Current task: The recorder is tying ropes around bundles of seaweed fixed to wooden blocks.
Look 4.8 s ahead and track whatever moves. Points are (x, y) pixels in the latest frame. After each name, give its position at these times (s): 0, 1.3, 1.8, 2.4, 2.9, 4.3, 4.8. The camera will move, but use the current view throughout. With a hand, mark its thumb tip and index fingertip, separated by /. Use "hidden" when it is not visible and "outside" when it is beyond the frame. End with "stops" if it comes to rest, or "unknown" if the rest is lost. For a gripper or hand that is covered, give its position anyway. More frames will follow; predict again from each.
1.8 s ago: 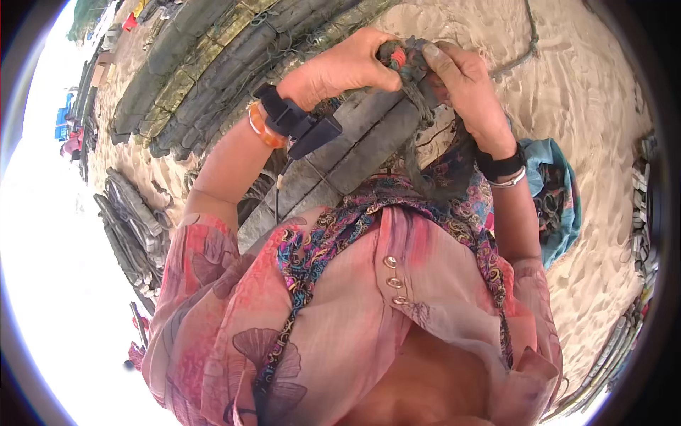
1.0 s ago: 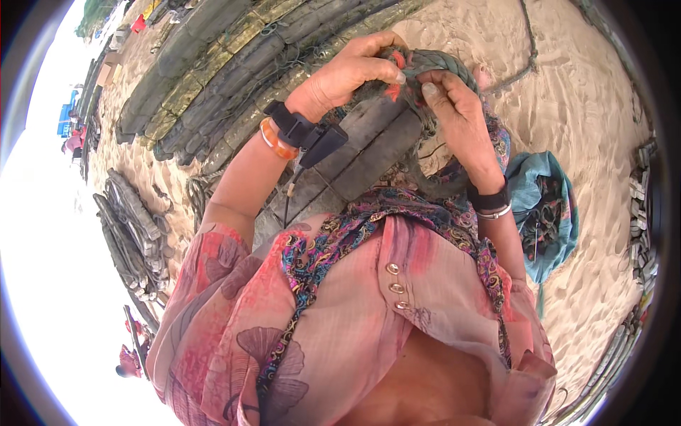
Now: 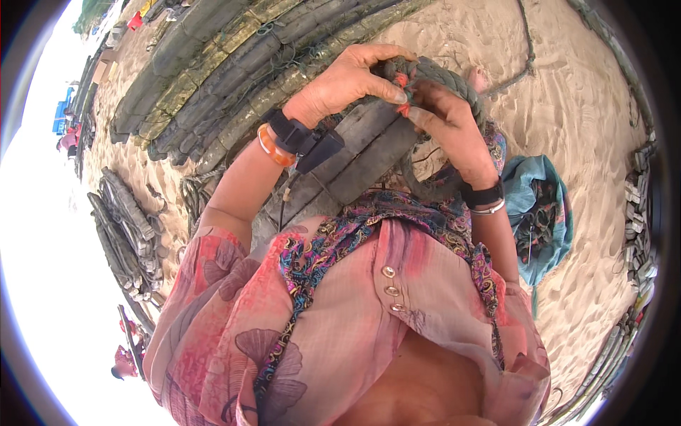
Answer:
thick grey-green rope loop: (449, 79) (467, 141) (430, 125) (423, 111) (410, 124) (437, 114) (440, 112)
long grey tied block bundle: (346, 160) (346, 160) (346, 160) (346, 160) (346, 160) (359, 172) (344, 159)
small thin-bladed knife: hidden hidden hidden (534, 246) (527, 237) (408, 118) (406, 117)
red and green rope scrap: (402, 89) hidden (364, 109) (364, 99) (359, 98) (388, 100) (388, 98)
left hand: (401, 98)/(416, 61) (349, 51)/(353, 32) (356, 96)/(352, 74) (354, 83)/(350, 65) (353, 83)/(350, 65) (397, 126)/(388, 89) (399, 120)/(388, 91)
right hand: (409, 106)/(408, 99) (568, 145)/(542, 97) (548, 163)/(543, 155) (506, 206)/(502, 203) (523, 241)/(520, 240) (474, 136)/(475, 129) (467, 132)/(469, 127)

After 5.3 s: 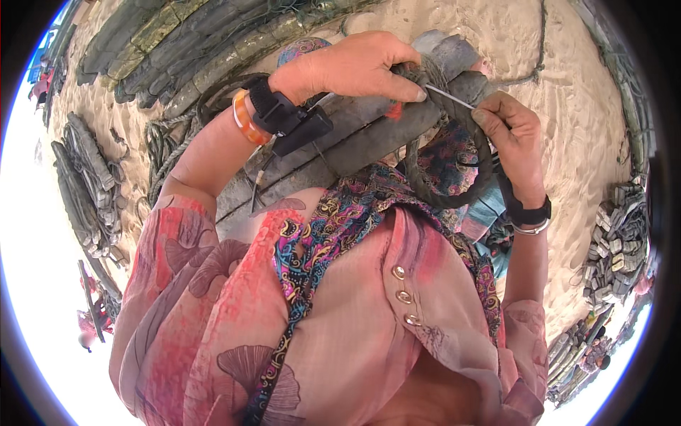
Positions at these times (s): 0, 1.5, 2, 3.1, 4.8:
thick grey-green rope loop: (468, 122) (469, 120) (455, 105) (493, 89) (464, 145)
small thin-bladed knife: (460, 101) (474, 87) (468, 89) hidden (477, 107)
red and green rope scrap: (398, 106) (413, 68) (422, 71) (424, 56) (414, 98)
left hand: (416, 93)/(412, 74) (416, 30)/(425, 42) (426, 40)/(425, 46) (425, 43)/(442, 17) (439, 64)/(438, 67)
right hand: (478, 114)/(478, 116) (488, 111)/(487, 101) (478, 113)/(480, 108) (468, 65)/(459, 64) (458, 104)/(466, 120)

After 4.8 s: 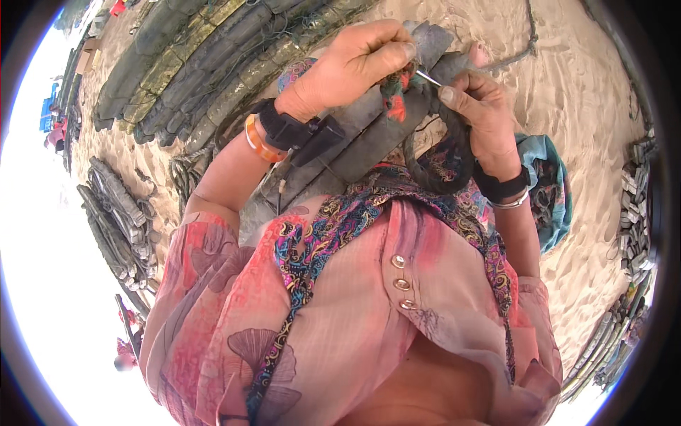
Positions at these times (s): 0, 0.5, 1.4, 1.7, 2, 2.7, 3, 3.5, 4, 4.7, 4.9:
thick grey-green rope loop: (455, 128) (423, 105) (452, 104) (449, 107) (456, 117) (457, 108) (456, 102) (446, 97) (433, 106) (454, 107) (452, 104)
small thin-bladed knife: (434, 83) (414, 45) (449, 72) (443, 66) (436, 75) (460, 69) (449, 66) (437, 66) (419, 53) (438, 63) (440, 61)
red and green rope scrap: (397, 94) (375, 49) (406, 78) (416, 83) (395, 79) (388, 55) (396, 56) (394, 69) (380, 50) (398, 56) (399, 53)
left hand: (410, 56)/(414, 59) (370, 3)/(392, 18) (420, 36)/(409, 42) (423, 51)/(410, 49) (409, 45)/(417, 52) (382, 23)/(401, 30) (391, 24)/(405, 27) (397, 37)/(405, 36) (384, 46)/(395, 22) (395, 25)/(408, 29) (397, 22)/(407, 25)
right hand: (441, 90)/(453, 103) (420, 54)/(430, 74) (462, 81)/(478, 90) (453, 72)/(469, 80) (441, 82)/(451, 90) (482, 80)/(490, 87) (467, 78)/(481, 85) (452, 71)/(463, 73) (424, 63)/(425, 71) (459, 71)/(469, 76) (459, 71)/(472, 79)

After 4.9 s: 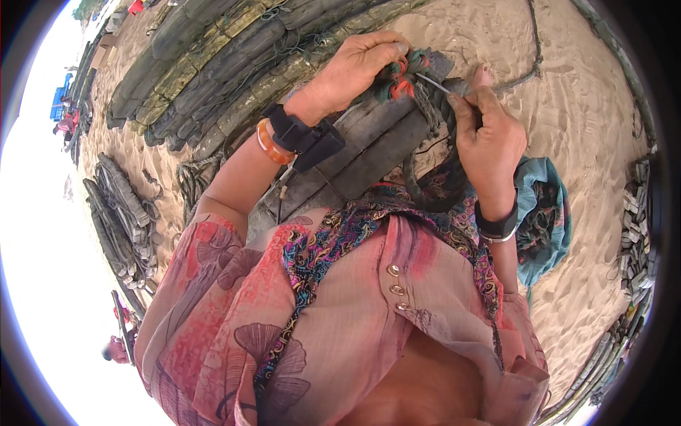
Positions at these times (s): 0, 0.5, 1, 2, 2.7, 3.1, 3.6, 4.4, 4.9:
thick grey-green rope loop: (449, 128) (444, 123) (449, 127) (428, 181) (422, 181) (413, 178) (422, 110) (456, 123) (413, 135)
small thin-bladed knife: (439, 86) (432, 84) (423, 89) (403, 101) (411, 119) (399, 122) (430, 98) (469, 69) (554, 107)
red and green rope scrap: (401, 78) (407, 84) (410, 71) (412, 72) (414, 76) (416, 94) (440, 119) (452, 76) (537, 110)
left hand: (400, 48)/(410, 50) (420, 91)/(425, 82) (391, 67)/(412, 64) (393, 83)/(411, 55) (397, 89)/(412, 60) (396, 83)/(413, 57) (396, 74)/(410, 52) (410, 93)/(407, 78) (361, 119)/(363, 101)
right hand: (457, 97)/(469, 104) (446, 89)/(457, 93) (452, 69)/(443, 73) (416, 89)/(421, 65) (427, 96)/(433, 76) (405, 104)/(427, 65) (442, 125)/(447, 106) (461, 68)/(461, 65) (536, 107)/(538, 102)

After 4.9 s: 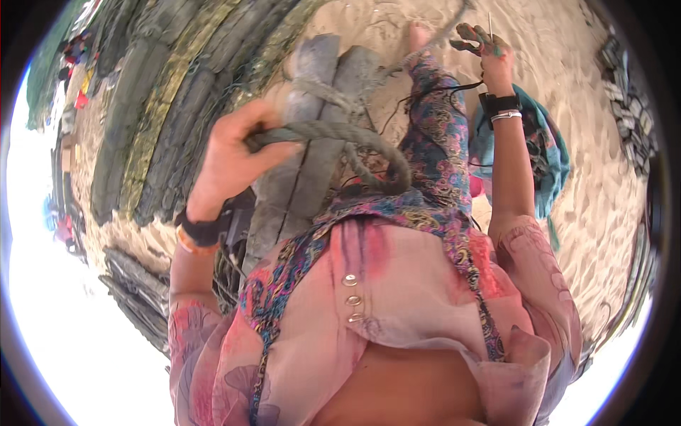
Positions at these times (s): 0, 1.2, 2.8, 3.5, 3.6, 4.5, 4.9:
thick grey-green rope loop: (346, 134) (332, 113) (382, 42) (231, 155) (254, 131) (301, 104) (339, 86)
long grey tied block bundle: (303, 160) (303, 160) (252, 160) (263, 193) (267, 191) (275, 159) (278, 122)
small thin-bladed knife: (491, 30) (524, 147) outside hidden hidden (374, 65) (412, 83)
left hand: (289, 143)/(282, 126) (256, 107)/(259, 86) (267, 174)/(223, 92) (255, 190)/(248, 140) (261, 194)/(253, 148) (273, 144)/(269, 114) (301, 106)/(303, 87)
right hand: (473, 38)/(473, 32) (514, 150)/(515, 149) outside (223, 42)/(241, 32) (262, 30)/(278, 22) (375, 84)/(367, 59) (381, 92)/(378, 79)

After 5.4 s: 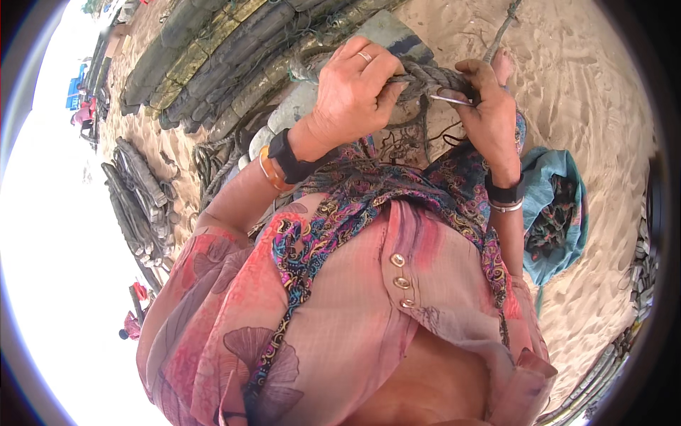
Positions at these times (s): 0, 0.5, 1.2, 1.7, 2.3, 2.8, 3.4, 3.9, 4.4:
thick grey-green rope loop: (426, 77) (424, 73) (445, 80) (466, 90) (462, 81) (466, 92) (441, 70) (460, 88) (425, 74)
small thin-bladed knife: (458, 101) (533, 93) (496, 86) (512, 101) (518, 95) (510, 91) (486, 86) (501, 83) (471, 92)
left hand: (395, 81)/(395, 75) (398, 77)/(387, 71) (407, 90)/(419, 66) (441, 94)/(453, 88) (447, 69)/(442, 73) (461, 108)/(447, 96) (443, 41)/(447, 48) (452, 84)/(439, 80) (414, 19)/(417, 24)
right hand: (447, 89)/(457, 70) (501, 86)/(492, 81) (474, 84)/(474, 83) (506, 80)/(497, 85) (514, 85)/(510, 91) (481, 78)/(472, 80) (487, 76)/(485, 52) (481, 85)/(479, 88) (457, 103)/(453, 120)

